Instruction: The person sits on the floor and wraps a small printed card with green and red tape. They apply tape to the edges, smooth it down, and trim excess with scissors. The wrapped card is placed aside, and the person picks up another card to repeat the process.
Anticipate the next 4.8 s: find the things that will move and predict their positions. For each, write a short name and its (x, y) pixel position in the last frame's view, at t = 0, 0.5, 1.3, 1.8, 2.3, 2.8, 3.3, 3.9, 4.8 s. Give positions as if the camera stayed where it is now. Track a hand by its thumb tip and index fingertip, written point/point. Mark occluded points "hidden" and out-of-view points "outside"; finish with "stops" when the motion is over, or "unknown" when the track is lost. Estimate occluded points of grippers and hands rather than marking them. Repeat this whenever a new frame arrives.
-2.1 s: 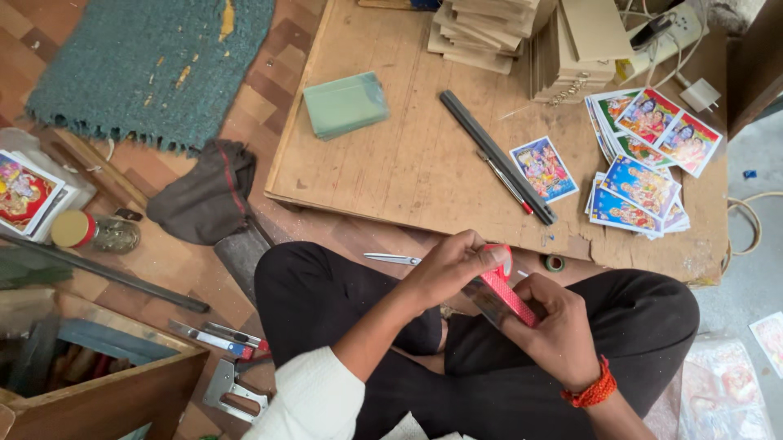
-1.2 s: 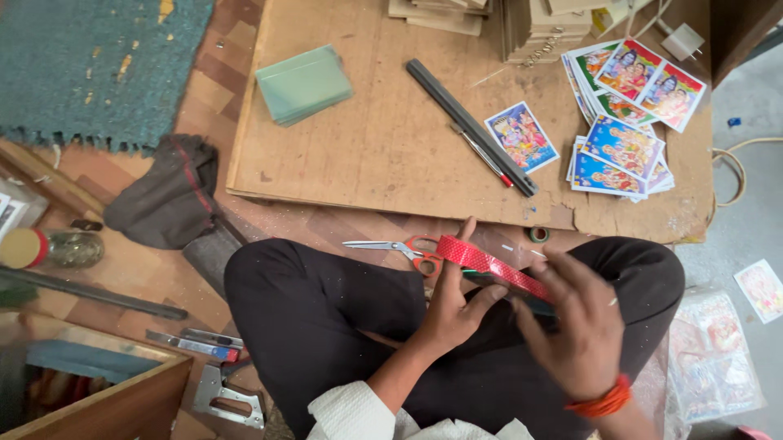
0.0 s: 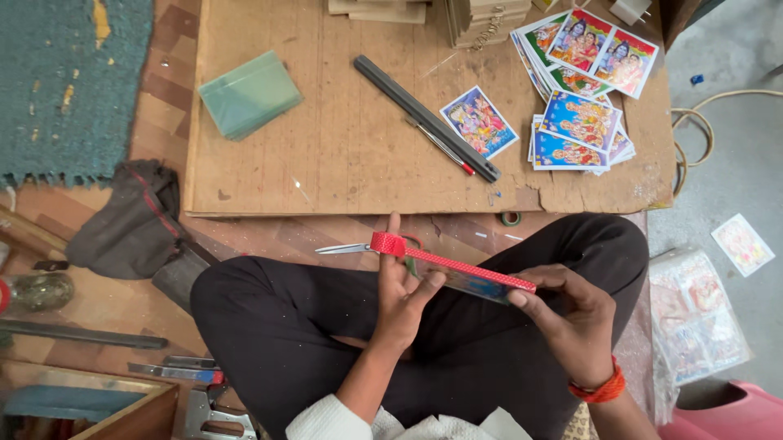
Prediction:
red patterned tape roll: (389, 243) (376, 254) (368, 258) (383, 238) (334, 222) (346, 233) (338, 243) (341, 256) (216, 285)
deity picture card with red taped edges: (473, 281) (446, 296) (440, 295) (429, 285) (457, 287) (470, 293) (417, 320) (389, 347) (323, 308)
left hand: (442, 273)/(395, 217) (419, 290)/(390, 226) (411, 294)/(388, 232) (432, 299)/(389, 212) (386, 233)/(341, 183) (412, 246)/(354, 189) (397, 259)/(341, 203) (390, 282)/(347, 220) (292, 287)/(219, 253)
right hand: (517, 295)/(521, 282) (502, 320)/(512, 299) (488, 317)/(527, 323) (439, 308)/(442, 274) (448, 292)/(466, 265) (459, 299)/(480, 271) (476, 309)/(453, 289) (448, 336)/(424, 285) (341, 323)/(338, 306)

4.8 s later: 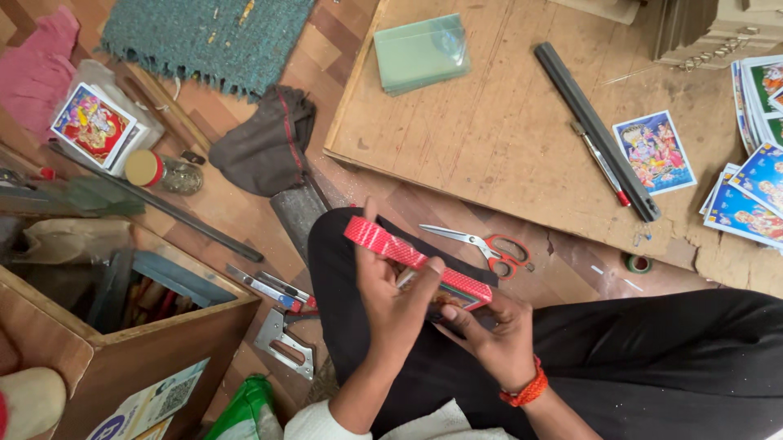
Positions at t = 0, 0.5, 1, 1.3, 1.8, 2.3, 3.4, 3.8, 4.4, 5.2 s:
red patterned tape roll: (366, 233) (368, 252) (378, 264) (377, 265) (367, 269) (386, 276) (465, 252) (346, 241) (370, 254) (375, 260)
deity picture card with red taped edges: (447, 291) (438, 290) (422, 296) (420, 298) (441, 310) (432, 317) (465, 328) (438, 308) (461, 316) (464, 319)
left hand: (437, 262)/(374, 204) (429, 280)/(368, 221) (435, 296)/(378, 234) (432, 299)/(378, 235) (428, 299)/(365, 239) (435, 320)/(408, 264) (487, 290)/(470, 266) (361, 249)/(352, 217) (413, 267)/(373, 229) (417, 269)/(376, 234)
right hand: (448, 309)/(450, 292) (455, 302)/(483, 262) (442, 307)/(430, 267) (443, 305)/(428, 274) (470, 321)/(476, 305) (476, 335)/(477, 334) (472, 330)/(471, 315) (479, 325)/(481, 309) (500, 333)/(501, 319) (503, 343)/(507, 328)

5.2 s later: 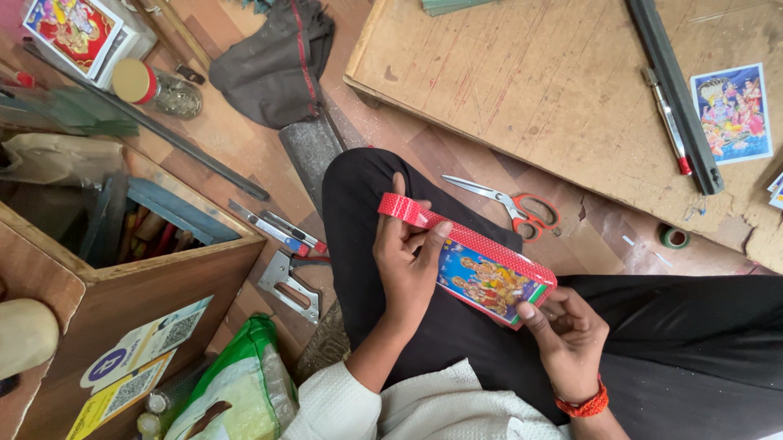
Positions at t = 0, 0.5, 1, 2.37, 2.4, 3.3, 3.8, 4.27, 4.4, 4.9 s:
red patterned tape roll: (399, 208) (430, 199) (434, 197) (641, 249) (638, 248) (608, 239) (629, 248) (638, 253) (627, 245) (615, 239)
deity picture card with red taped edges: (489, 280) (489, 294) (487, 292) (699, 325) (696, 325) (675, 328) (700, 327) (707, 329) (699, 327) (698, 351)
left hand: (445, 223)/(402, 180) (473, 226)/(438, 170) (473, 222)/(440, 168) (731, 335)/(652, 207) (729, 335)/(648, 206) (678, 278)/(626, 212) (684, 276)/(632, 211) (706, 307)/(647, 220) (695, 297)/(637, 216) (678, 289)/(625, 206)
right hand: (525, 306)/(530, 292) (543, 294)/(527, 280) (531, 306)/(514, 262) (698, 346)/(723, 344) (698, 346)/(722, 344) (714, 378)/(738, 335) (686, 347)/(723, 324) (700, 333)/(711, 304) (708, 343)/(722, 315) (735, 396)/(760, 391)

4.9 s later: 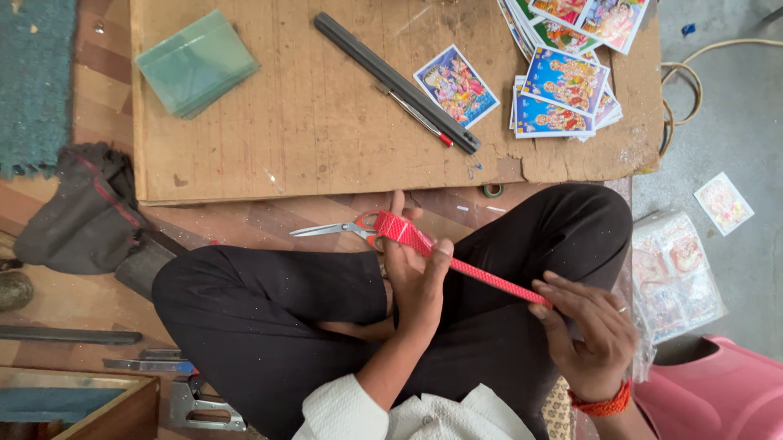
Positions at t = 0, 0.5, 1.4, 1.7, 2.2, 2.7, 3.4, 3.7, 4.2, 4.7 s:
red patterned tape roll: (394, 227) (449, 251) (378, 221) (374, 233) (355, 222) (327, 236) (326, 269) (329, 272) (322, 275) (315, 272)
deity picture card with red taped edges: (492, 281) (486, 306) (488, 286) (484, 293) (443, 319) (436, 323) (446, 317) (447, 319) (435, 323) (421, 330)
left hand: (448, 244)/(396, 196) (477, 310)/(471, 218) (455, 234)/(376, 183) (445, 247)/(373, 194) (434, 286)/(351, 185) (414, 285)/(320, 197) (404, 279)/(323, 226) (404, 280)/(324, 229) (397, 281)/(320, 233) (385, 282)/(314, 233)
right hand: (537, 300)/(545, 287) (484, 310)/(481, 284) (509, 276)/(512, 263) (504, 286)/(508, 269) (459, 315)/(462, 291) (447, 323)/(453, 301) (467, 312)/(471, 297) (467, 314)/(472, 299) (456, 315)/(457, 295) (443, 322)/(444, 299)

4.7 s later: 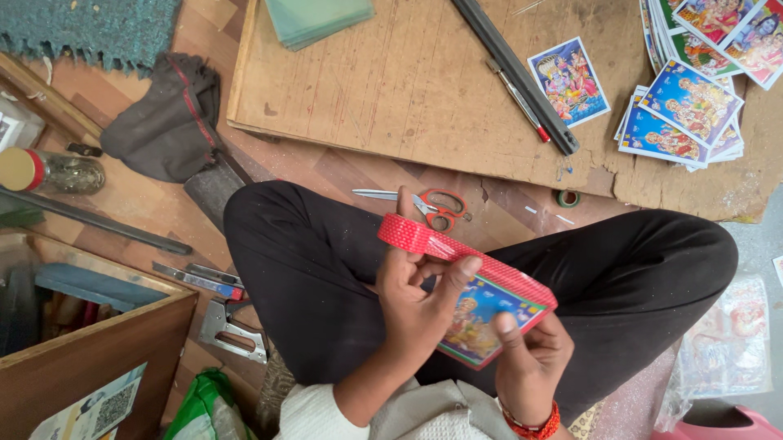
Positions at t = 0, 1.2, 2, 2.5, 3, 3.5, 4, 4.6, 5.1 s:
red patterned tape roll: (401, 232) (383, 261) (250, 201) (280, 197) (296, 207) (287, 232) (265, 258) (262, 253) (254, 267)
deity picture card with red taped edges: (487, 318) (432, 350) (358, 228) (365, 219) (382, 233) (374, 265) (356, 275) (350, 268) (351, 265)
thin metal blade: hidden hidden hidden hidden hidden hidden (304, 120) (330, 191) (370, 185)
left hand: (473, 261)/(407, 194) (434, 297)/(393, 233) (340, 213)/(242, 163) (349, 203)/(276, 170) (366, 214)/(291, 176) (357, 248)/(290, 199) (358, 268)/(264, 223) (356, 262)/(256, 216) (351, 258)/(239, 229)
right hand: (504, 317)/(508, 295) (458, 329)/(464, 307) (368, 239)/(399, 192) (389, 240)/(363, 213) (424, 253)/(425, 235) (351, 130)/(362, 89) (341, 176)/(327, 158) (347, 241)/(346, 217) (374, 224)/(379, 203)

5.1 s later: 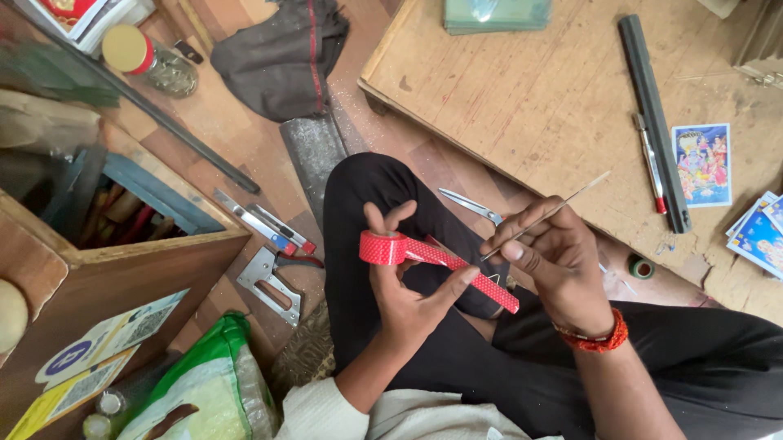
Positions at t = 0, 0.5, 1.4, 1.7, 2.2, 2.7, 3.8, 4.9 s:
red patterned tape roll: (382, 248) (379, 240) (380, 241) (381, 243) (382, 242) (441, 116) (509, 112) (509, 112)
deity picture card with red taped edges: (477, 280) (481, 277) (482, 279) (483, 280) (486, 264) (514, 263) (628, 358) (659, 340)
thin metal blade: (547, 214) (558, 218) (547, 238) hidden hidden hidden hidden hidden
left hand: (474, 271)/(372, 203) (469, 264)/(370, 200) (470, 267)/(369, 202) (470, 268)/(369, 203) (472, 247)/(362, 205) (483, 145)/(457, 123) (608, 357)/(620, 342) (648, 341)/(643, 316)
right hand: (508, 246)/(521, 228) (509, 264)/(519, 242) (520, 272)/(534, 241) (533, 255)/(554, 226) (498, 300)/(522, 246) (533, 285)/(594, 253) (639, 371)/(654, 363) (678, 352)/(707, 345)

